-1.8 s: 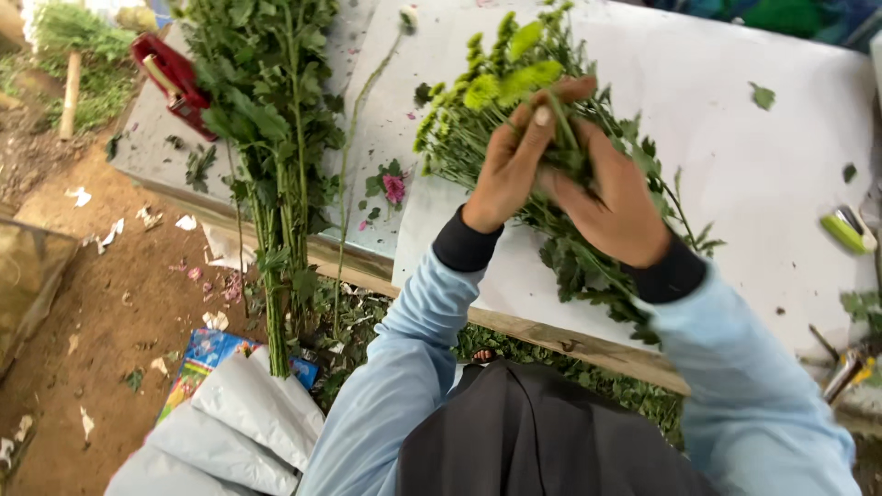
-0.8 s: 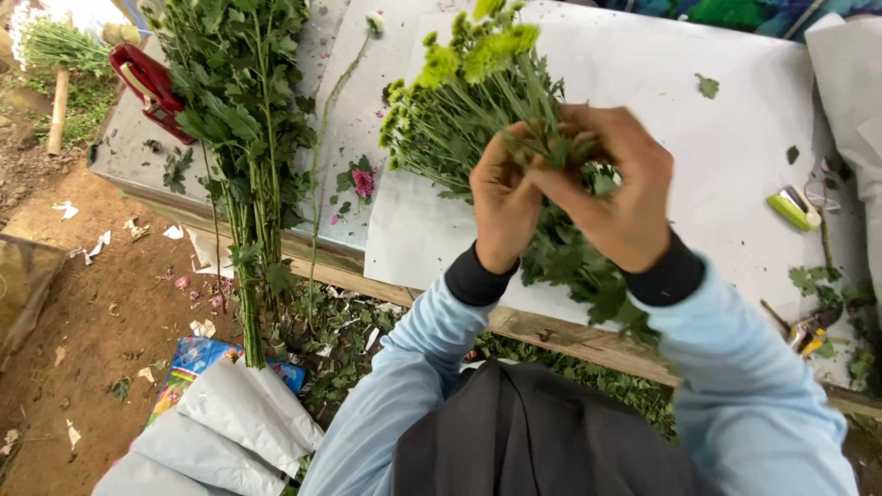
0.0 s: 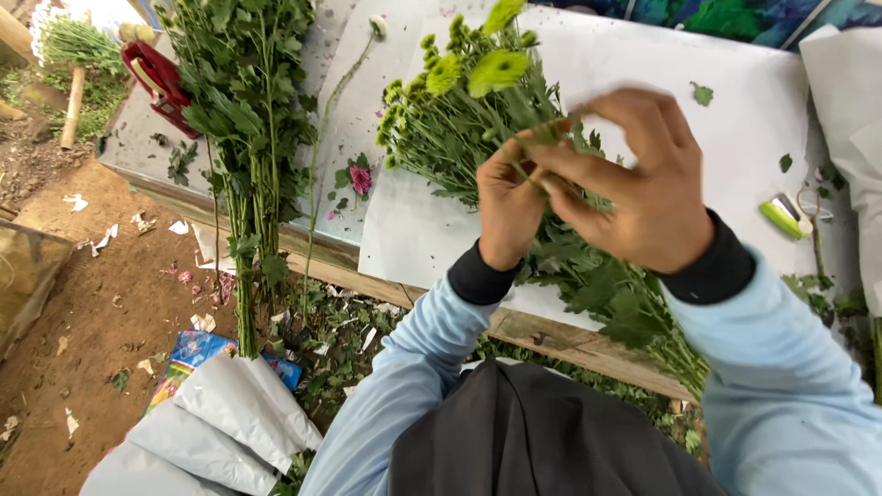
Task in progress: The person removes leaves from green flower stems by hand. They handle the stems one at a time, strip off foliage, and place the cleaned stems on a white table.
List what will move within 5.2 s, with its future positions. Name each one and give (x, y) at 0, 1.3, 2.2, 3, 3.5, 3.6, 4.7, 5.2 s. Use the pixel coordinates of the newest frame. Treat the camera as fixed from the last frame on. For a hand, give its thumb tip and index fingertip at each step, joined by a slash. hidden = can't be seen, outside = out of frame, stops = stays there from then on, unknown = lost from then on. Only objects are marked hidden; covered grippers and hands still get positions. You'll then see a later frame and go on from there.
green chrysanthemum stem: (540, 158) (705, 155) (714, 184) stops
green chrysanthemum stem: hidden hidden (580, 79) (554, 76) (567, 89) (571, 89) (578, 103) (574, 109)
left hand: (561, 153)/(560, 128) (608, 88)/(603, 84) (557, 33)/(565, 52) (513, 12)/(516, 3) (526, 18)/(538, 24) (531, 24)/(544, 33) (533, 16)/outside (539, 41)/(546, 26)
right hand: (541, 166)/(539, 142) (753, 248)/(755, 223) (565, 4)/outside (560, 1)/outside (538, 1)/(539, 7) (542, 6)/outside (561, 56)/(563, 52) (561, 57)/(562, 45)

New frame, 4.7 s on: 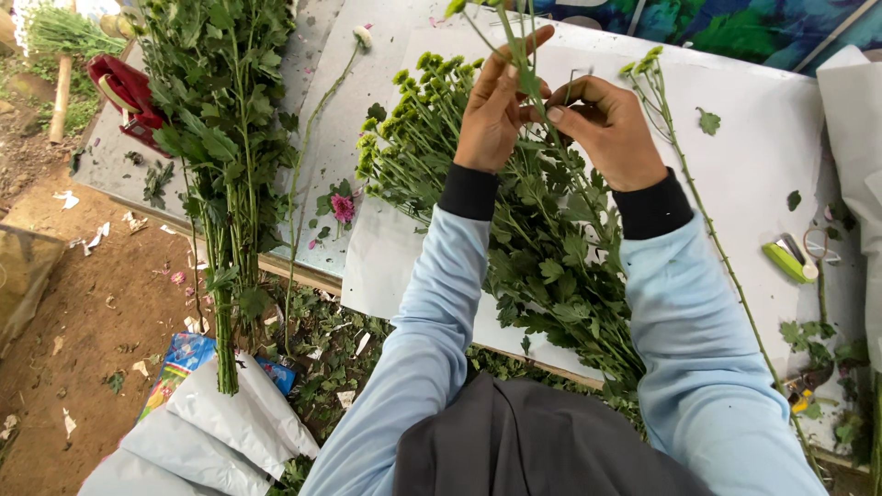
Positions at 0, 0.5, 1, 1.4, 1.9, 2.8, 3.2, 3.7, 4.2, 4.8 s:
green chrysanthemum stem: (565, 165) (560, 171) (569, 177) (558, 167) (572, 187) (556, 172) (524, 191) (578, 238) (556, 260) (507, 264)
green chrysanthemum stem: hidden hidden hidden hidden hidden hidden (601, 207) (628, 214) (591, 220) (537, 179)
left hand: (514, 71)/(532, 44) (523, 95)/(530, 77) (533, 98)/(545, 85) (504, 81)/(520, 83) (525, 85)/(544, 83) (509, 104)/(514, 77) (470, 56)/(475, 40) (530, 109)/(531, 91) (525, 156)/(529, 136) (492, 131)/(469, 104)
right hand: (546, 113)/(549, 107) (546, 115)/(547, 103) (534, 122)/(560, 115) (558, 163)/(557, 162) (543, 138)/(573, 153) (540, 110)/(536, 121) (590, 218)/(587, 170) (650, 304)/(651, 283) (608, 281)/(623, 244) (525, 169)/(532, 138)

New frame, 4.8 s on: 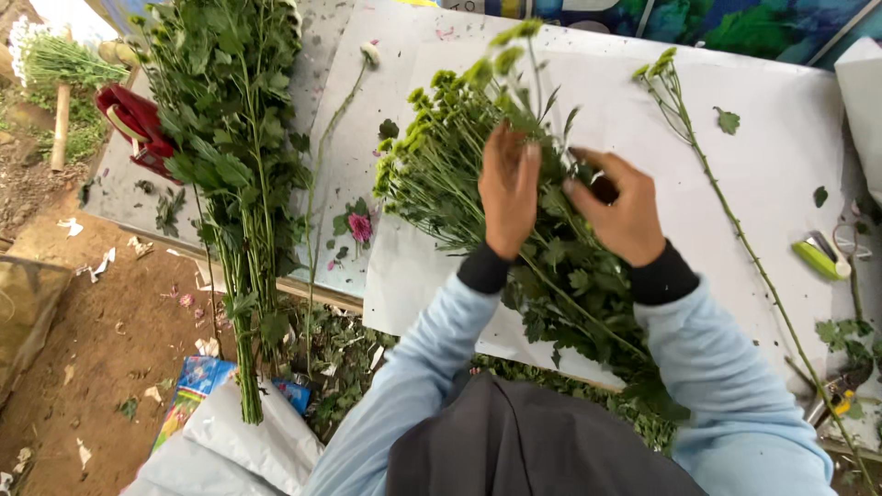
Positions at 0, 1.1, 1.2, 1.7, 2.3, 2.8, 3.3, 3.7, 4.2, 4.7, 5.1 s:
green chrysanthemum stem: (579, 193) (661, 232) (663, 232) (673, 231) (716, 237) (694, 244) (683, 249) (658, 256) (637, 263) (605, 282) (569, 292)
left hand: (531, 147)/(505, 118) (626, 143)/(621, 127) (622, 140)/(617, 122) (638, 162)/(636, 111) (685, 156)/(688, 134) (684, 163)/(688, 155) (668, 164)/(672, 160) (609, 116)/(608, 117) (567, 124)/(570, 115) (516, 152)/(515, 129) (478, 191)/(483, 177)
right hand: (564, 183)/(571, 150) (657, 137)/(659, 140) (666, 170)/(663, 175) (653, 229)/(708, 190) (700, 236)/(726, 215) (696, 245)/(750, 179) (671, 197)/(672, 199) (659, 289)/(633, 283) (656, 287)/(676, 319) (623, 304)/(601, 325) (579, 217)/(586, 200)

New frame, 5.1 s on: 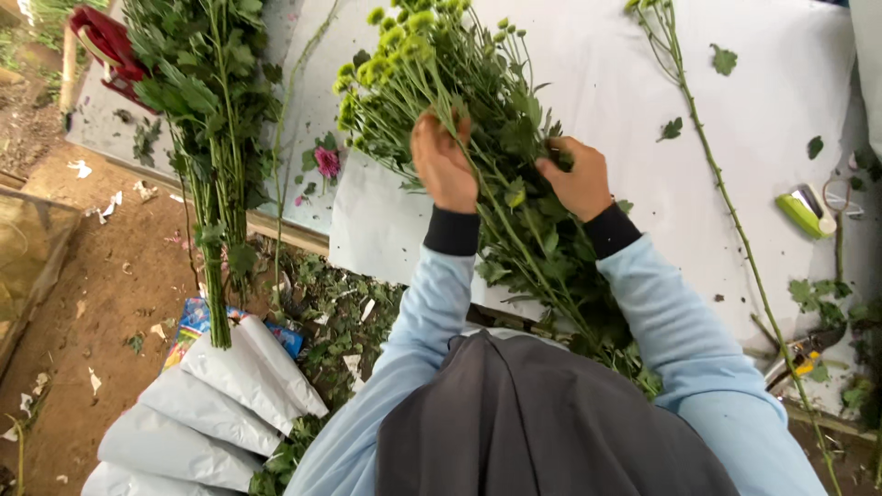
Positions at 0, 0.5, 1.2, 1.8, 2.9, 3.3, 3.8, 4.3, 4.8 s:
green chrysanthemum stem: (551, 165) (543, 164) (581, 195) (597, 219) (535, 257) hidden hidden hidden hidden
small bunch of green flower stems: hidden hidden hidden hidden hidden (540, 263) (566, 241) (561, 261) (582, 264)
left hand: (424, 122)/(433, 109) (507, 104)/(487, 78) (517, 132)/(549, 104) (572, 135)/(588, 128) (441, 236)/(400, 229) (411, 240)/(395, 166) (540, 178)/(568, 175) (461, 147)/(473, 122) (524, 197)/(528, 139)
right hand: (538, 160)/(548, 142) (529, 168)/(551, 129) (542, 111)/(547, 97) (600, 113)/(602, 127) (613, 341)/(598, 315) (658, 341)/(642, 325) (557, 223)/(552, 215) (652, 342)/(629, 304) (636, 350)/(605, 338)

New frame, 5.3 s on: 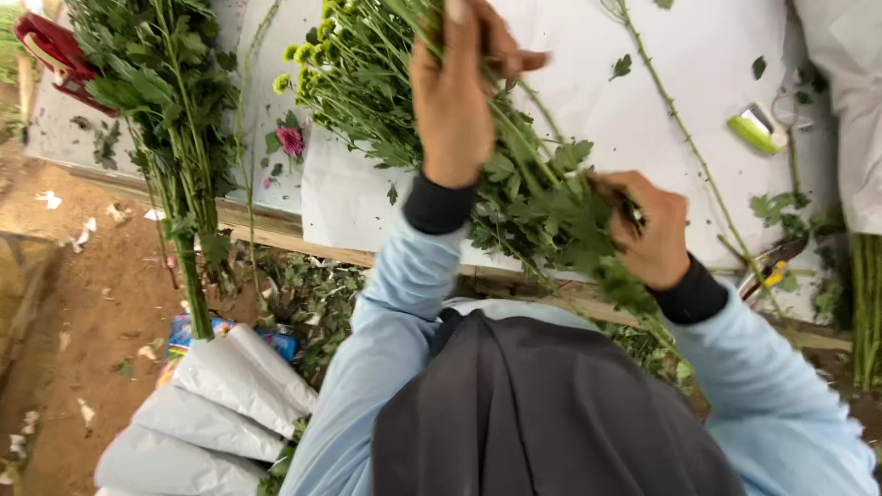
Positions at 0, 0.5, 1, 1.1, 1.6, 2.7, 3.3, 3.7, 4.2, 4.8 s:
small bunch of green flower stems: (551, 165) (563, 147) (611, 113) (606, 127) (612, 121) (667, 115) (666, 116) (655, 118) stops
green chrysanthemum stem: hidden hidden hidden hidden hidden hidden hidden hidden (474, 89) (488, 28)
left hand: (477, 24)/(505, 34) outside outside outside outside (663, 77)/(609, 67) (660, 103)/(629, 57) (481, 140)/(475, 138) outside outside
right hand: (609, 185)/(599, 174) (606, 211)/(597, 208) (610, 175)/(614, 160) (618, 196)/(616, 203) (700, 245)/(698, 259) (668, 179)/(691, 143) (665, 174)/(711, 129) (519, 173)/(523, 152) (528, 167)/(527, 137) outside

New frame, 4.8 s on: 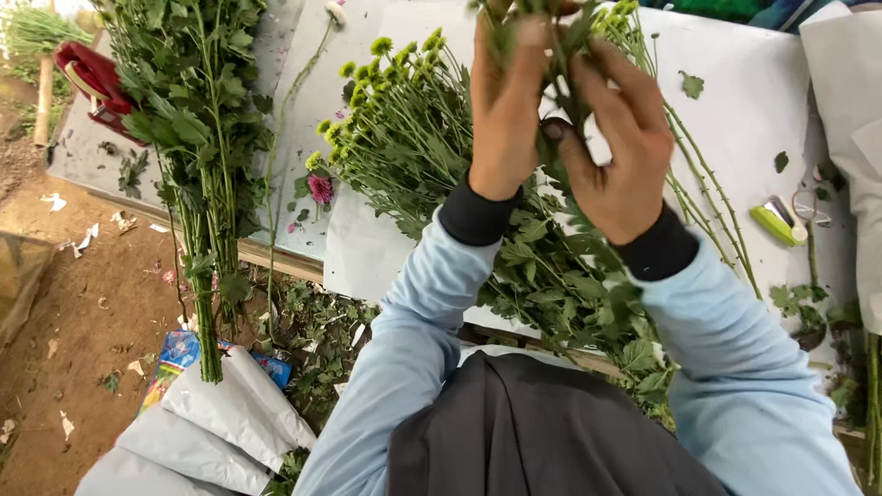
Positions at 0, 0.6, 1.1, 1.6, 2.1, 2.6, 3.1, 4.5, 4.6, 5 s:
green chrysanthemum stem: (572, 152) (588, 189) (597, 203) (503, 164) (660, 217) (672, 225) (655, 229) (657, 262) (669, 263) (674, 268)
left hand: (527, 42)/outside (510, 2)/(537, 28) (506, 10)/(516, 20) (406, 30)/(405, 18) (625, 149)/(663, 153) (649, 207)/(659, 199) (611, 111)/(598, 102) (619, 130)/(605, 96) (651, 154)/(637, 120) (659, 196)/(666, 149)
right hand: (560, 118)/(580, 78) (600, 195)/(595, 191) (624, 343)/(603, 223) (689, 386)/(660, 371) (664, 271)/(650, 227) (664, 278)/(644, 237) (651, 282)/(643, 238) (634, 266)/(687, 223) (661, 243)/(707, 229) (659, 241)/(681, 239)

